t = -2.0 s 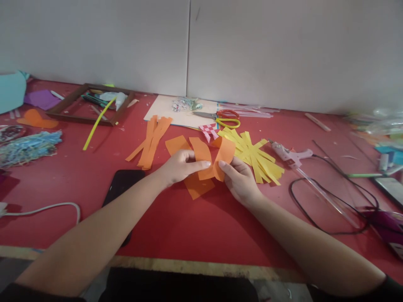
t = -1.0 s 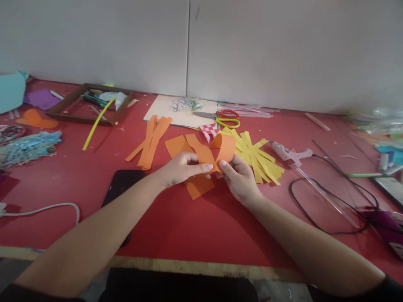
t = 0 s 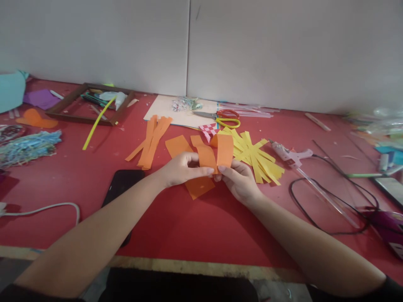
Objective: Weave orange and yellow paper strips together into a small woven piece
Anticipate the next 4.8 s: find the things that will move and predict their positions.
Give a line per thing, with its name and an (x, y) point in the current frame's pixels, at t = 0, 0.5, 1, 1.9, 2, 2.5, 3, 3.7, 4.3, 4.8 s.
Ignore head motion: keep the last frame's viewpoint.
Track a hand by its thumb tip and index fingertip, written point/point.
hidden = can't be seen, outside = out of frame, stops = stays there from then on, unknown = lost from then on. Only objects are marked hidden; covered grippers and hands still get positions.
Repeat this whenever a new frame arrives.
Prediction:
orange paper strip: (225, 148) (222, 153) (219, 153) (223, 151) (223, 151) (225, 150) (223, 147) (228, 147) (212, 162) (191, 155)
orange paper strip: (205, 154) (204, 159) (202, 159) (202, 156) (202, 156) (204, 155) (203, 154) (199, 152) (199, 178) (199, 178)
left hand: (216, 170)/(215, 169) (215, 173)/(210, 171) (212, 177)/(208, 172) (214, 174)/(212, 174) (214, 173)/(213, 175) (216, 170)/(215, 174) (216, 168)/(218, 171) (213, 166)/(208, 171) (208, 146)/(200, 139) (184, 132)/(168, 120)
right hand: (219, 166)/(217, 169) (216, 174)/(214, 177) (213, 176)/(214, 178) (215, 171)/(212, 172) (215, 171)/(213, 171) (217, 168)/(214, 171) (217, 167)/(214, 170) (221, 165)/(220, 169) (206, 187)/(204, 182) (211, 180)/(216, 189)

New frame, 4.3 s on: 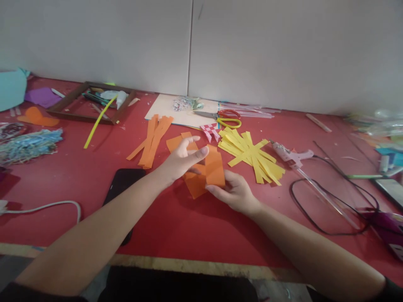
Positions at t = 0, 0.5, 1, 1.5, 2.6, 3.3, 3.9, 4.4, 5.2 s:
orange paper strip: (213, 162) (193, 155) (208, 165) (209, 160) (211, 167) (213, 168) (216, 169) (216, 170) (239, 154)
left hand: (210, 146)/(201, 139) (186, 131)/(170, 120) (200, 154)/(198, 153) (197, 155)/(200, 154) (202, 161)/(209, 157) (200, 162)/(207, 161) (212, 170)/(212, 163) (211, 169)/(211, 167) (212, 162)/(211, 157)
right hand: (208, 187)/(205, 181) (213, 179)/(217, 189) (231, 159)/(237, 150) (213, 169)/(215, 170) (212, 175)/(208, 169) (216, 171)/(210, 171) (218, 171)/(212, 171) (218, 170)/(213, 171) (213, 170)/(212, 176)

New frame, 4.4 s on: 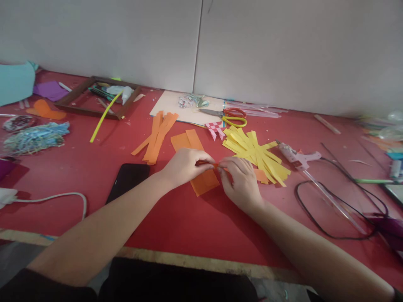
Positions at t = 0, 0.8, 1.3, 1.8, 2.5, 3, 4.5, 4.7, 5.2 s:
orange paper strip: (220, 168) (245, 153) (253, 157) (257, 157) (257, 159) (255, 156) (246, 154) (245, 152) (249, 153)
left hand: (215, 167)/(215, 165) (217, 160)/(216, 155) (218, 165)/(219, 156) (217, 166)/(217, 152) (216, 164)/(215, 154) (217, 163)/(214, 154) (216, 161)/(205, 151) (212, 159)/(201, 150) (222, 169)/(218, 163)
right hand: (222, 168)/(217, 169) (217, 168)/(216, 175) (222, 166)/(222, 165) (222, 164)/(224, 165) (223, 163)/(223, 162) (225, 161)/(223, 162) (227, 157)/(226, 164) (233, 153)/(234, 160) (221, 164)/(220, 167)

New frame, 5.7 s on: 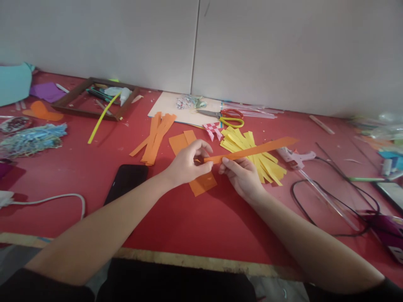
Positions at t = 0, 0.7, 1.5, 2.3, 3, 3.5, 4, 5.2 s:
left hand: (212, 164)/(209, 154) (215, 162)/(212, 159) (216, 165)/(212, 166) (214, 167)/(208, 167) (213, 167)/(203, 157) (197, 142)/(189, 139) (216, 168)/(209, 163) (214, 168)/(217, 167)
right hand: (223, 159)/(223, 163) (221, 161)/(221, 165) (221, 162)/(221, 165) (220, 161)/(220, 169) (222, 160)/(223, 168) (226, 156)/(230, 164) (218, 164)/(220, 171) (221, 161)/(221, 169)

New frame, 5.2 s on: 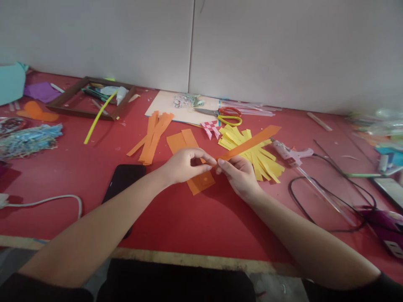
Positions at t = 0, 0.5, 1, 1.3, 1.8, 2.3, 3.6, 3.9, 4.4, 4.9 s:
orange paper strip: (233, 154) (231, 153) (225, 155) (225, 155) (225, 154) (222, 157) (220, 156) (218, 161) (219, 161) (218, 164)
left hand: (211, 166)/(215, 165) (208, 171)/(218, 170) (211, 170)/(215, 171) (206, 171)/(216, 174) (211, 166)/(216, 168) (214, 168)/(209, 158) (216, 166)/(208, 153) (215, 169)/(211, 154) (215, 169)/(214, 166) (215, 174)/(225, 167)
right hand: (218, 160)/(219, 167) (218, 160)/(222, 167) (220, 158)/(225, 164) (220, 158)/(223, 165) (220, 158)/(224, 165) (215, 163)/(219, 169) (219, 159)/(222, 164) (222, 156)/(224, 162) (222, 156)/(225, 162) (226, 154)/(229, 163)

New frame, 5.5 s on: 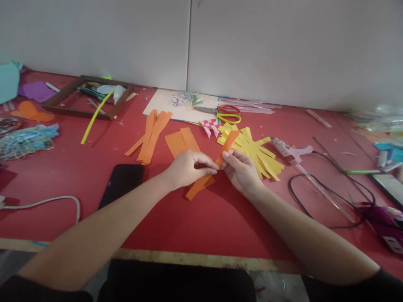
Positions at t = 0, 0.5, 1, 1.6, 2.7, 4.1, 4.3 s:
orange paper strip: (215, 165) (215, 167) (211, 172) (206, 177) (201, 183) (205, 193) (210, 198)
left hand: (218, 171)/(220, 170) (215, 171)/(224, 167) (211, 176)/(223, 166) (214, 169)/(223, 167) (215, 170)/(221, 169) (216, 168)/(212, 156) (218, 162)/(212, 162)
right hand: (224, 152)/(226, 161) (225, 152)/(229, 160) (227, 149)/(231, 155) (225, 150)/(230, 157) (225, 150)/(227, 160) (216, 160)/(219, 162) (214, 165)/(217, 167)

